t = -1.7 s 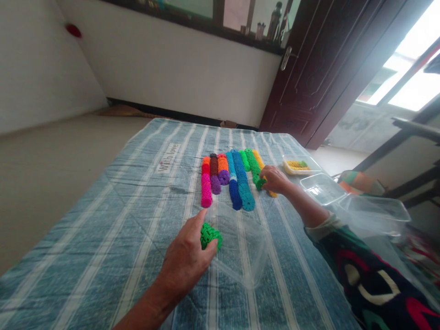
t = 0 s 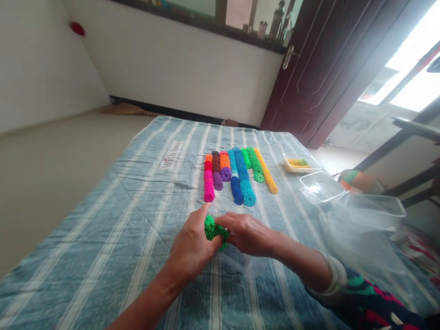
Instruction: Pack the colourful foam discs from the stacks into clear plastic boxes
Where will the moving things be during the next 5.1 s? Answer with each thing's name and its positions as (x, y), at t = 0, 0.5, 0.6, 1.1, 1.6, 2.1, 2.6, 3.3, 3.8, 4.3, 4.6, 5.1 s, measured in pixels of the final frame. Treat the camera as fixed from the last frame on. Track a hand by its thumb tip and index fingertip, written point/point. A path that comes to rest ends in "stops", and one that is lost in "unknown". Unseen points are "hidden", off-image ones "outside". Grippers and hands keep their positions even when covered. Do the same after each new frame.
bunch of green foam discs: (259, 177) (259, 177) (259, 177) (257, 175) (256, 170) (257, 168) (256, 169) (238, 243) (230, 247) stops
left hand: (218, 233)/(211, 203) (217, 232)/(214, 204) (216, 232)/(214, 204) (215, 233)/(211, 205) (216, 233)/(212, 205) (215, 234)/(211, 206) (216, 234)/(212, 205) (221, 235)/(215, 205) (220, 235)/(217, 203) (220, 234)/(217, 204) (220, 235)/(217, 205) (226, 241)/(217, 208)
right hand: (228, 238)/(219, 235) (261, 180)/(258, 178) (263, 178)/(260, 174) (261, 177)/(253, 177) (260, 173)/(257, 169) (261, 173)/(257, 169) (261, 171)/(257, 171) (244, 247)/(240, 248) (237, 245)/(233, 246) unknown

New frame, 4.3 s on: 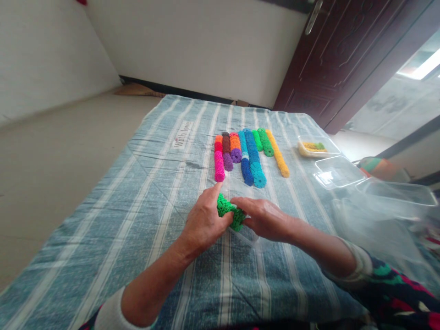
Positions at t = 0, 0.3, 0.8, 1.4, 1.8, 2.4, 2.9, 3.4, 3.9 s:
bunch of green foam discs: (269, 151) (269, 151) (269, 151) (269, 151) (269, 151) (269, 151) (266, 148) (267, 149) (258, 208)
left hand: (229, 210)/(225, 182) (228, 211)/(226, 184) (234, 217)/(226, 186) (233, 216)/(225, 190) (233, 216)/(226, 194) (227, 214)/(223, 197) (225, 214)/(223, 198) (227, 214)/(223, 198) (234, 216)/(228, 199)

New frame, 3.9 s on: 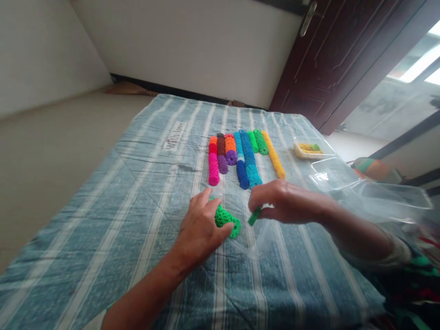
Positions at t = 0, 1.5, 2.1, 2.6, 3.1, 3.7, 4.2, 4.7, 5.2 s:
bunch of green foam discs: (254, 216) (238, 232) (239, 228) (238, 225) (238, 225) (238, 225) (238, 225) (239, 229) hidden
bunch of green foam discs: (264, 150) (264, 150) (264, 150) (264, 150) (261, 145) (262, 145) (261, 146) (264, 156) (247, 238)
left hand: (230, 222)/(223, 204) (233, 225)/(228, 209) (231, 224)/(228, 218) (227, 223)/(227, 219) (226, 224)/(226, 219) (225, 223)/(226, 217) (224, 221)/(226, 216) (228, 222)/(229, 216) (238, 225)/(229, 216)
right hand: (257, 213)/(257, 216) (241, 229)/(225, 215) (245, 216)/(242, 210) (264, 151)/(262, 145) (261, 153)/(261, 146) (263, 150)/(261, 144) (263, 150)/(262, 146) (264, 161)/(268, 157) (254, 235)/(250, 237)

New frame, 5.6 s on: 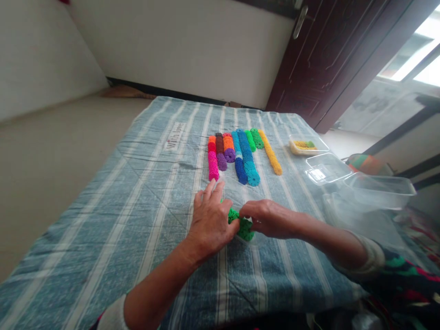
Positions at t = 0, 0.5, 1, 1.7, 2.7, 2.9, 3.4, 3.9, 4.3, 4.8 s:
left hand: (235, 219)/(230, 211) (236, 220)/(232, 213) (230, 214)/(233, 215) (215, 206)/(229, 199) (207, 198)/(221, 189) (204, 191)/(212, 186) (209, 190)/(213, 184) (207, 186)/(211, 185) (213, 189)/(214, 185) (219, 196)/(217, 186)
right hand: (251, 225)/(247, 225) (250, 228)/(240, 222) (252, 229)/(244, 225) (253, 233)/(241, 223) (250, 235)/(240, 225) (251, 236)/(242, 227) (226, 211)/(215, 195) (219, 216)/(207, 198) (218, 215)/(206, 203) (228, 193)/(222, 185)

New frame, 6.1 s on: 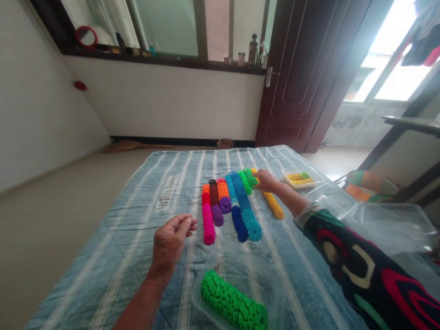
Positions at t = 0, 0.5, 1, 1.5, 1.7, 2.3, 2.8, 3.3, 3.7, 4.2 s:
bunch of green foam discs: (254, 183) (252, 182) (251, 179) (252, 181) (252, 181) (243, 212) (226, 270) (223, 268) (223, 263) (223, 263)
left hand: (191, 219)/(191, 219) (191, 223)/(192, 225) (193, 224)/(193, 224) (195, 225)/(194, 224) (195, 226)/(195, 224) (198, 227)/(199, 226) (209, 239)/(211, 239) (213, 248)/(213, 253) (217, 252)/(214, 255) (222, 255)/(215, 252)
right hand: (256, 187)/(251, 177) (254, 188)/(250, 178) (254, 187)/(250, 177) (256, 185)/(253, 180) (257, 185)/(254, 180) (246, 215)/(244, 208) (232, 260)/(226, 268) (232, 258)/(227, 268) (233, 240)/(231, 247) (260, 188)/(257, 190)

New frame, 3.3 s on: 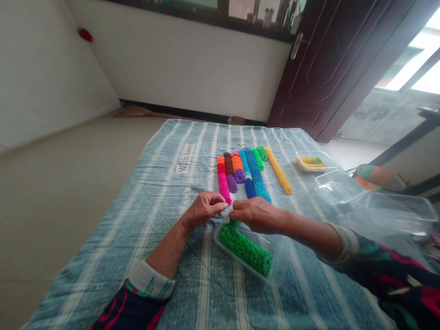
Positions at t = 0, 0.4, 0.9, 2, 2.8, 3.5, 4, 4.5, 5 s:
bunch of green foam discs: (263, 156) (263, 156) (263, 156) (261, 152) (260, 173) (240, 225) (245, 226) (246, 222) (245, 219)
left hand: (229, 205)/(227, 210) (232, 208)/(228, 211) (235, 212)/(228, 210) (229, 204)/(224, 210) (233, 207)/(227, 210) (234, 213)/(230, 210) (236, 218)/(231, 211) (242, 224)/(232, 216) (241, 221)/(234, 209)
right hand: (243, 215)/(238, 222) (247, 202)/(243, 207) (271, 164)/(268, 166) (262, 159)/(260, 154) (260, 179)/(259, 175) (242, 221)/(244, 228) (244, 215)/(247, 218) (245, 221)/(245, 219) (242, 223)/(245, 219)

